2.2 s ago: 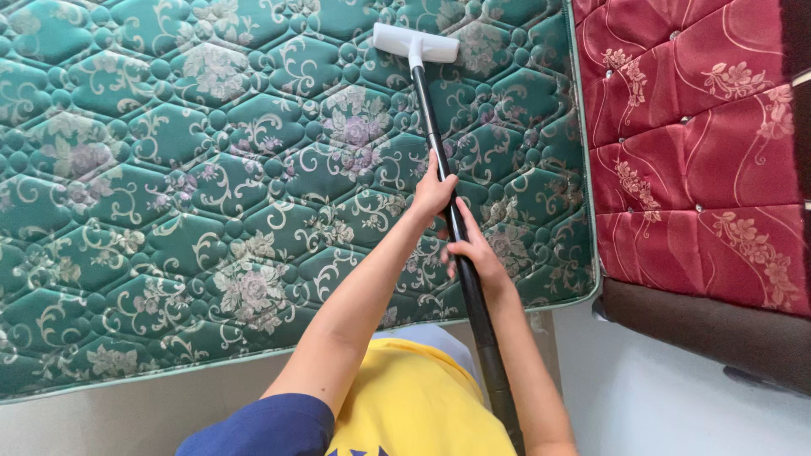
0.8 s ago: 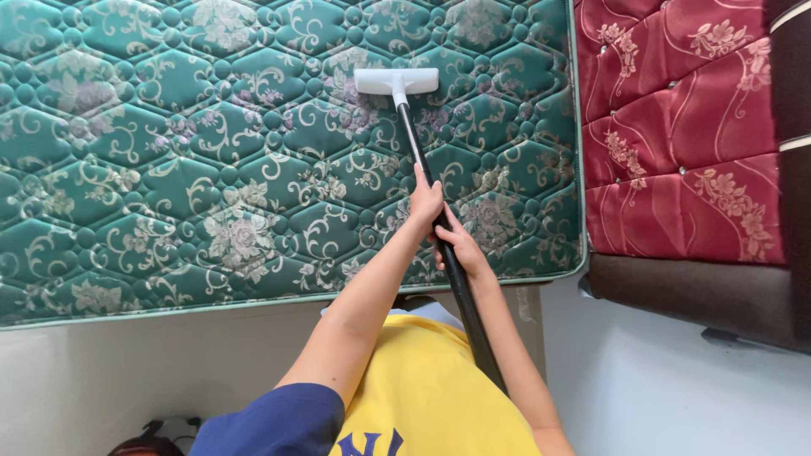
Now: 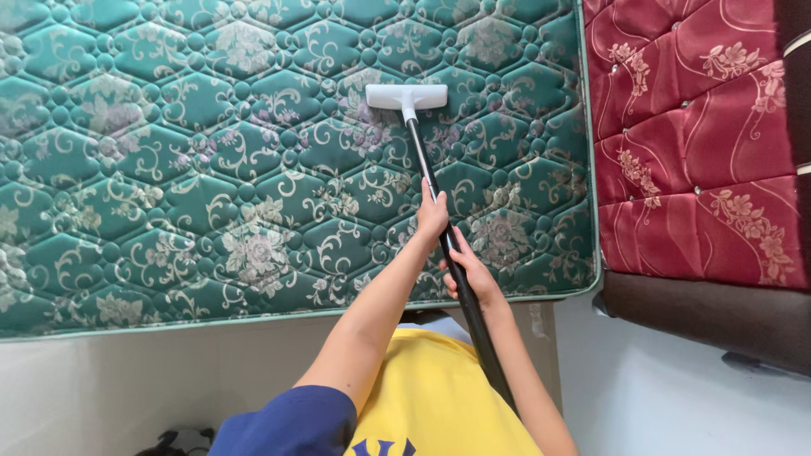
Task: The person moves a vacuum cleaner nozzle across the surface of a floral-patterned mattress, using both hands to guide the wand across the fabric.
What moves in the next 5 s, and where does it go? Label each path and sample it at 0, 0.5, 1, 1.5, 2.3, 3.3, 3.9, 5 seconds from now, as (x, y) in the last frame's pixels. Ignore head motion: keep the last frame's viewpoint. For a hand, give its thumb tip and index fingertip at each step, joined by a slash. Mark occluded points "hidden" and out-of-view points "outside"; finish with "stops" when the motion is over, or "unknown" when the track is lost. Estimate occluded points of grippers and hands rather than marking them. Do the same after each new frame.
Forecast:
black vacuum wand with white nozzle: (444, 228) (435, 210) (443, 218) (439, 220) (442, 234) (447, 243) (461, 237) (508, 247)
left hand: (442, 195)/(423, 178) (432, 173)/(413, 156) (441, 187)/(423, 170) (439, 184)/(420, 167) (443, 200)/(425, 184) (446, 213)/(427, 198) (457, 206)/(436, 191) (505, 220)/(482, 204)
right hand: (453, 251)/(455, 228) (440, 226)/(444, 206) (451, 239)/(453, 218) (448, 238)/(450, 218) (454, 253)/(453, 233) (459, 264)/(457, 243) (474, 257)/(471, 237) (530, 272)/(522, 251)

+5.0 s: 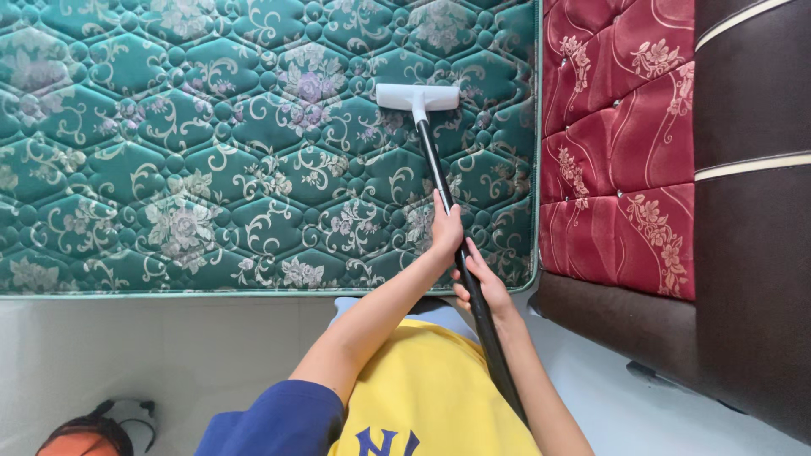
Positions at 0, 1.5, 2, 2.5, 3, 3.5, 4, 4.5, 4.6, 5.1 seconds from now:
black vacuum wand with white nozzle: (456, 234) (444, 210) (445, 203) (451, 228) (452, 210) (456, 226) (458, 222) (461, 213) stops
left hand: (457, 207)/(436, 189) (449, 175)/(431, 157) (449, 165)/(432, 147) (457, 202)/(440, 183) (453, 173)/(436, 156) (463, 206)/(442, 181) (467, 207)/(445, 178) (467, 189)/(448, 170) (468, 189)/(450, 169) (466, 182)/(448, 165)
right hand: (471, 259)/(468, 239) (450, 226)/(454, 208) (452, 215)/(454, 198) (460, 256)/(464, 235) (456, 224)/(461, 205) (466, 241)/(462, 223) (467, 243)/(467, 222) (461, 230)/(468, 209) (465, 232)/(470, 212) (470, 247)/(476, 222)

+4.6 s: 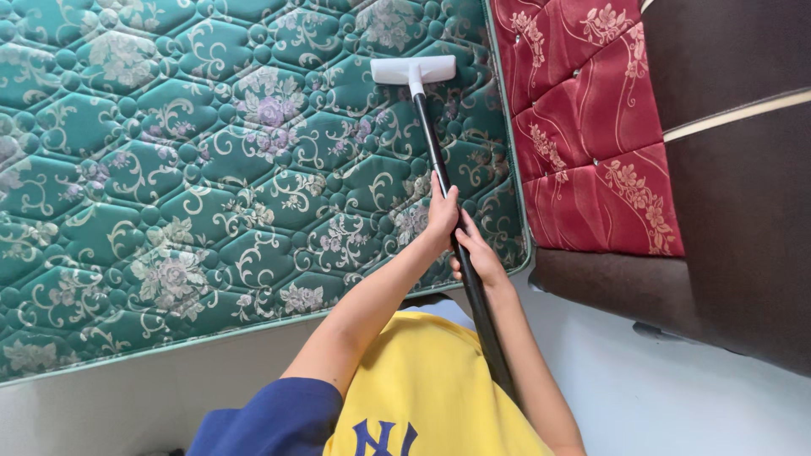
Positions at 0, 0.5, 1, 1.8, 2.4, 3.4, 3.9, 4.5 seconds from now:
black vacuum wand with white nozzle: (452, 213) (451, 210) (455, 208) (451, 221) (455, 222) (470, 197) (474, 200) (480, 202)
left hand: (455, 187)/(434, 169) (451, 181)/(430, 167) (461, 191)/(436, 169) (452, 187)/(424, 162) (459, 197)/(429, 171) (474, 179)/(448, 162) (478, 181)/(453, 166) (483, 186)/(455, 165)
right hand: (459, 231)/(460, 210) (466, 246)/(468, 219) (476, 244)/(472, 220) (474, 267)/(471, 244) (468, 245)/(467, 221) (479, 218)/(480, 195) (480, 225)/(486, 196) (493, 225)/(492, 206)

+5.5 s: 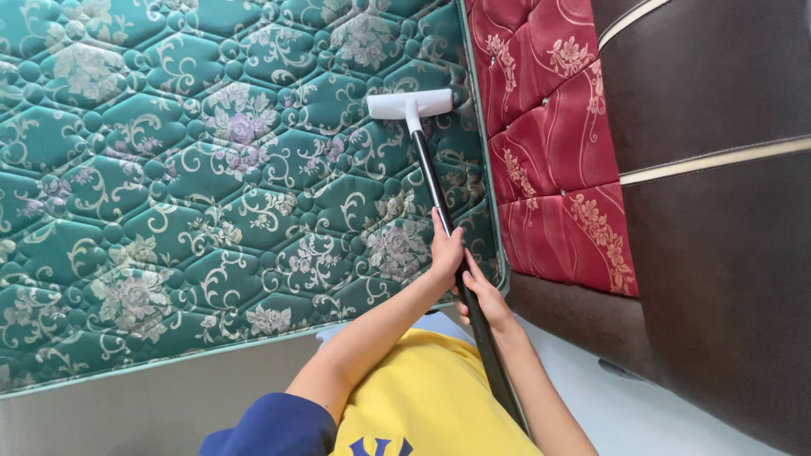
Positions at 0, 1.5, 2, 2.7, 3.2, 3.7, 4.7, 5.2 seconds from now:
black vacuum wand with white nozzle: (454, 248) (448, 251) (461, 263) (458, 244) (463, 249) (467, 253) (464, 276) (447, 256)
left hand: (459, 228)/(431, 205) (451, 217)/(427, 195) (462, 231)/(437, 204) (455, 197)/(430, 176) (464, 219)/(439, 197) (470, 228)/(445, 204) (466, 250)/(437, 227) (445, 226)/(420, 210)
right hand: (466, 272)/(466, 250) (468, 308)/(465, 280) (478, 290)/(470, 273) (470, 255)/(465, 232) (480, 278)/(476, 253) (485, 287)/(481, 261) (485, 310)/(478, 285) (461, 273)/(456, 252)

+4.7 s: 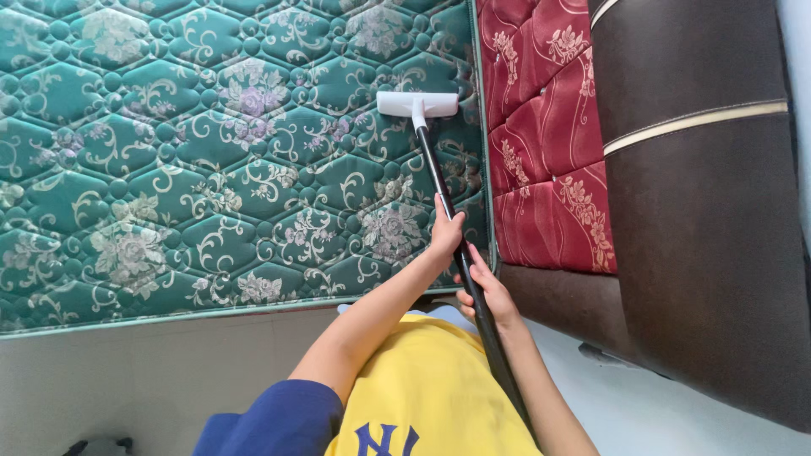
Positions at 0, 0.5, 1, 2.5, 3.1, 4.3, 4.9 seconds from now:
black vacuum wand with white nozzle: (457, 238) (442, 217) (429, 224) (406, 208) (381, 211) (357, 201) (359, 232)
left hand: (462, 215)/(435, 193) (442, 189)/(419, 173) (435, 210)/(412, 188) (416, 197)/(386, 167) (393, 200)/(364, 171) (367, 170)/(341, 143) (373, 219)/(345, 189)
right hand: (476, 268)/(471, 245) (455, 232)/(452, 213) (440, 265)/(443, 239) (413, 237)/(418, 215) (387, 239)/(393, 217) (356, 210)/(364, 190) (362, 261)/(370, 238)

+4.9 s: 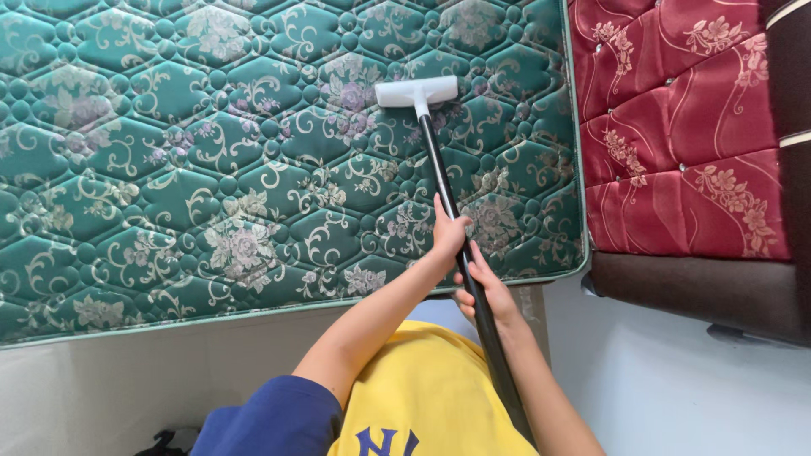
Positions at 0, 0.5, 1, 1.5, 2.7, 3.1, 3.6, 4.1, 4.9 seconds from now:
black vacuum wand with white nozzle: (459, 236) (454, 231) (438, 229) (422, 236) (393, 204) (396, 234) (389, 214) (404, 250) (391, 263)
left hand: (470, 222)/(437, 193) (462, 207)/(429, 180) (445, 204)/(412, 180) (433, 222)/(401, 194) (402, 181)/(373, 152) (407, 229)/(378, 198) (397, 191)/(369, 163) (413, 239)/(384, 211) (401, 248)/(374, 218)
right hand: (473, 265)/(472, 242) (469, 252)/(466, 230) (450, 247)/(449, 225) (438, 267)/(437, 244) (398, 221)/(404, 201) (406, 272)/(408, 248) (394, 232)/(399, 211) (416, 283)/(418, 259) (399, 293)/(403, 270)

